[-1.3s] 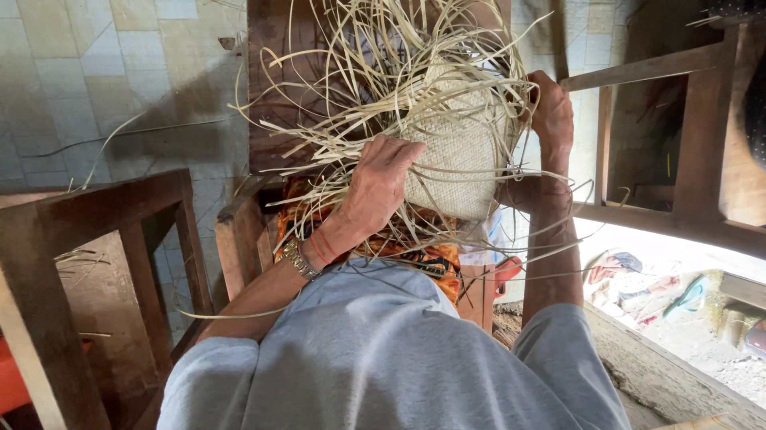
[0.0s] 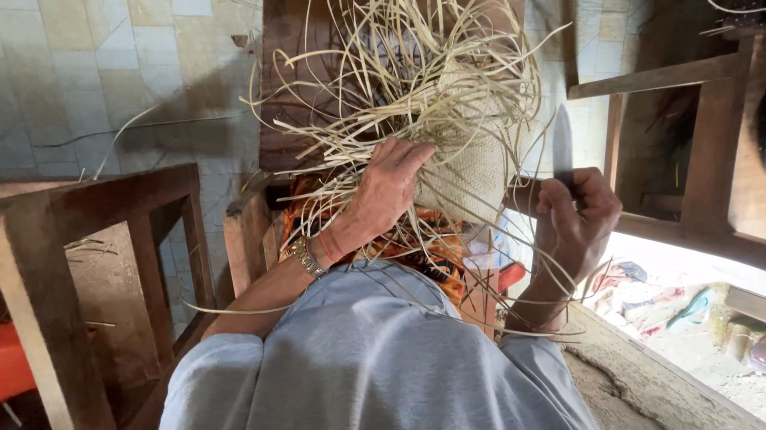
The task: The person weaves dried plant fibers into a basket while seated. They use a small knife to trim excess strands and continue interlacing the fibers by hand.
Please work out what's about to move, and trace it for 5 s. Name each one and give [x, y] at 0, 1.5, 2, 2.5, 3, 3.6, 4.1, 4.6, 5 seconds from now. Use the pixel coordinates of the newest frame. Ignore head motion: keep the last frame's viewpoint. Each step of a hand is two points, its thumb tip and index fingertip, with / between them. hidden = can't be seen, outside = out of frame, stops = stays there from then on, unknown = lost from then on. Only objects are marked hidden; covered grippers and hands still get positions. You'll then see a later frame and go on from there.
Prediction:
partly woven straw basket: [452, 137] [453, 127] [461, 120] [466, 121] [465, 121] [469, 112] stops
small knife with purple handle: [564, 173] [462, 160] [437, 143] [443, 150] [480, 174] [500, 166] [491, 155] [516, 196] [649, 245]
long thin fiber strand: hidden hidden hidden hidden [452, 187] [482, 181] [487, 172] [502, 184] [538, 272]
left hand: [414, 167]/[431, 150] [412, 156]/[428, 152] [420, 153]/[420, 157] [420, 155]/[421, 162] [422, 148]/[430, 158] [477, 180]/[472, 187] [478, 160]/[479, 169] [476, 175]/[484, 193] [460, 172]/[466, 164]
right hand: [552, 179]/[548, 190] [465, 172]/[468, 176] [428, 152]/[445, 157] [433, 160]/[450, 172] [468, 183]/[480, 201] [485, 169]/[491, 194] [489, 160]/[482, 182] [518, 182]/[511, 202] [595, 216]/[636, 218]

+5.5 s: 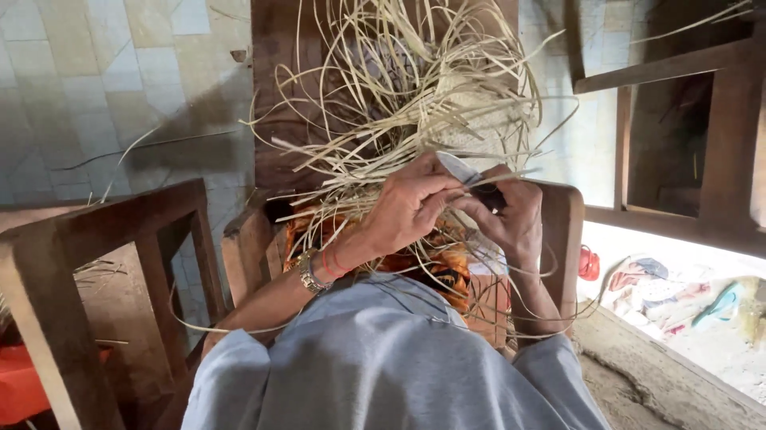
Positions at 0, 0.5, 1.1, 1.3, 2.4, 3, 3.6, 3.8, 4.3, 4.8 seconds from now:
small knife with purple handle: [473, 179] [481, 180] [553, 227] [560, 173] [550, 201] [549, 204] [547, 202] [549, 203] [545, 203] [536, 206]
long thin fiber strand: [467, 191] [469, 191] [507, 178] [512, 191] [542, 184] [543, 182] [542, 181] [544, 182] [541, 179] [533, 185]
left hand: [458, 188]/[468, 194] [447, 185]/[468, 195] [456, 187]/[463, 194] [487, 200]/[498, 201] [525, 189]/[539, 180] [539, 194]/[542, 189] [537, 190]/[541, 186] [538, 187]/[540, 192] [537, 185]/[536, 192] [533, 190]/[527, 199]
right hand: [453, 205]/[476, 191] [473, 189]/[479, 203] [565, 186]/[571, 185] [554, 180]/[533, 167] [548, 208]/[525, 180] [548, 208]/[519, 189] [546, 206]/[515, 192] [549, 205]/[513, 195] [542, 201]/[509, 198] [532, 207]/[506, 206]

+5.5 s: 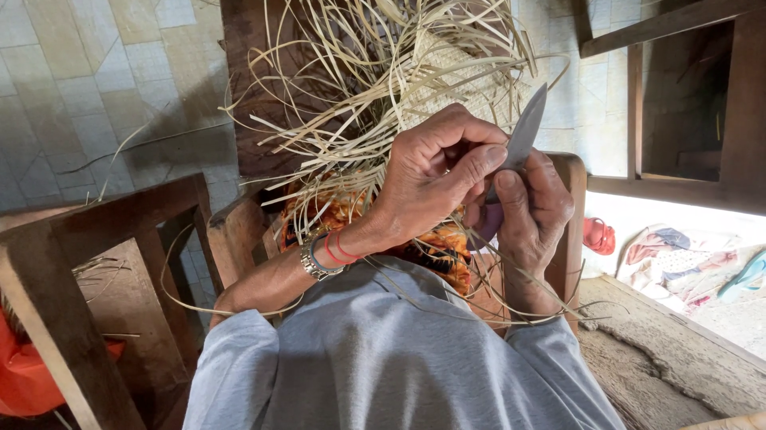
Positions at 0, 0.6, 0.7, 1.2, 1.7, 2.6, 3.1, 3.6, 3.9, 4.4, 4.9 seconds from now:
small knife with purple handle: [511, 165] [511, 169] [510, 170] [502, 172] [512, 167] [503, 169] [501, 171] [499, 175] [519, 176] [504, 180] [495, 197]
long thin fiber strand: [506, 145] [502, 149] [499, 150] [491, 151] [500, 150] [490, 152] [489, 154] [488, 159] [485, 173] [466, 194] [458, 205]
left hand: [502, 152]/[502, 158] [497, 154]/[500, 160] [497, 154]/[498, 160] [489, 153]/[487, 162] [496, 155]/[493, 165] [485, 152]/[485, 161] [482, 152]/[478, 165] [487, 159]/[479, 167] [477, 174]/[479, 170] [463, 196]/[454, 193] [452, 209]/[446, 208]
right hand: [505, 167]/[486, 162] [506, 171]/[487, 179] [504, 172]/[484, 178] [495, 174]/[480, 175] [504, 167]/[481, 191] [497, 170]/[481, 166] [495, 174]/[481, 173] [494, 180]/[481, 170] [490, 180]/[477, 170] [473, 185]/[468, 190] [460, 200]/[457, 212]

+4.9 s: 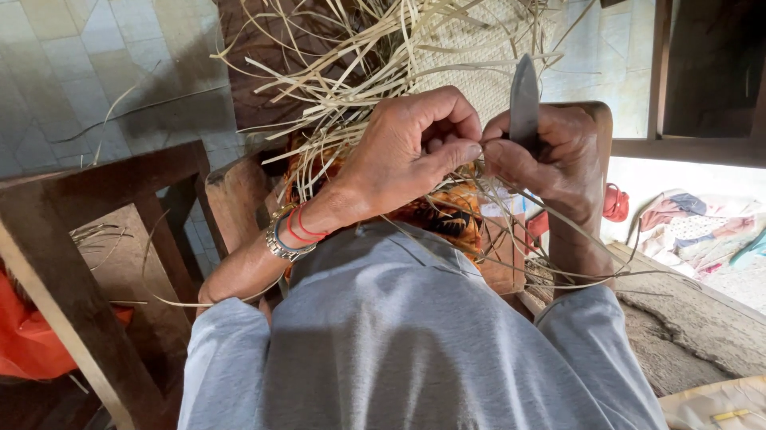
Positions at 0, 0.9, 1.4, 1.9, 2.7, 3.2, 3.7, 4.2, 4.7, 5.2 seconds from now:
small knife with purple handle: [524, 131] [454, 210] [435, 232] stops
long thin fiber strand: [481, 143] [447, 148] [463, 164] [457, 170] [448, 168] [452, 180] [442, 172] [440, 169] [443, 170] [445, 165]
left hand: [474, 150]/[468, 146] [443, 149]/[439, 154] [453, 173]/[449, 166] [452, 173]/[449, 171] [444, 160]/[433, 157] [446, 185]/[436, 182] [430, 171]/[432, 180] [427, 167]/[429, 170] stops
right hand: [485, 136]/[480, 152] [415, 241]/[404, 221] [485, 167]/[478, 161] [462, 170]/[462, 167] [455, 169]/[457, 173] [458, 179]/[454, 180] [454, 171]/[450, 174] [452, 168]/[446, 169] [454, 169]/[448, 170] [455, 161]/[451, 161]

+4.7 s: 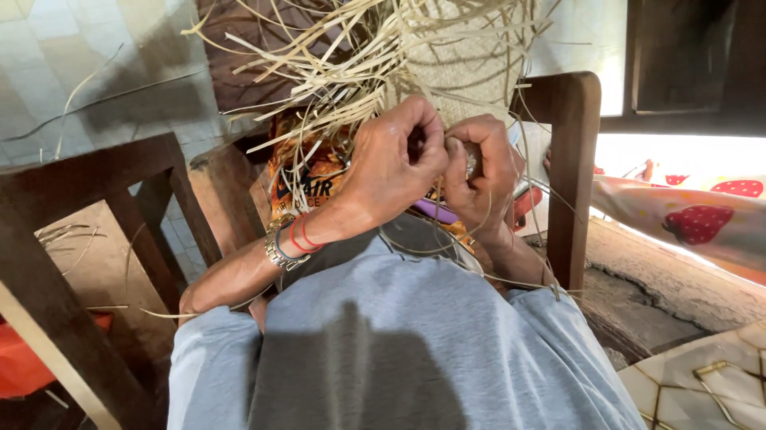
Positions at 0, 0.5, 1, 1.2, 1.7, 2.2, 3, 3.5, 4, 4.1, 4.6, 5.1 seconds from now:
long thin fiber strand: [448, 141] [449, 134] [446, 143] [443, 142] [441, 147] [438, 146] [434, 146] [430, 144] stops
left hand: [436, 138]/[436, 141] [436, 133]/[438, 137] [435, 147]/[439, 152] [432, 147]/[437, 153] [429, 144]/[432, 150] [425, 144]/[426, 151] [422, 151]/[423, 159] [422, 149]/[421, 158] [414, 151]/[415, 157] [414, 152]/[414, 158] [414, 152]/[411, 158] [413, 146]/[412, 158]
right hand: [459, 138]/[452, 140] [460, 130]/[455, 131] [459, 140]/[452, 139] [457, 140]/[451, 142] [453, 142]/[447, 145] [450, 142]/[445, 144] [447, 142]/[443, 149] [443, 143]/[439, 150] [435, 144]/[431, 149] [434, 143]/[430, 148] [438, 146]/[433, 149] [439, 136]/[436, 140]

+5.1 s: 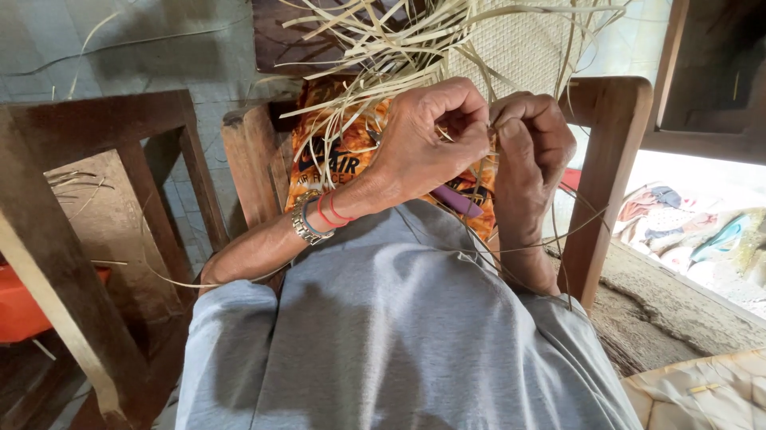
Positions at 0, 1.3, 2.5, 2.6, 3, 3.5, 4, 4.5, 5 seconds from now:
long thin fiber strand: [491, 127] [483, 130] [539, 101] [540, 101] [536, 111] [541, 111] [580, 95] [581, 110] [572, 112]
left hand: [475, 127]/[475, 139] [480, 137]/[472, 141] [535, 112]/[535, 113] [536, 110]/[537, 112] [534, 116]/[530, 121] [539, 115]/[530, 120] [563, 104]/[569, 108] [577, 110]/[583, 123] [562, 116]/[565, 126]
right hand: [509, 119]/[500, 124] [485, 129]/[483, 135] [545, 107]/[532, 117] [543, 111]/[533, 118] [537, 115]/[530, 126] [554, 108]/[543, 121] [601, 96]/[568, 99] [582, 109]/[572, 110] [588, 97]/[572, 105]

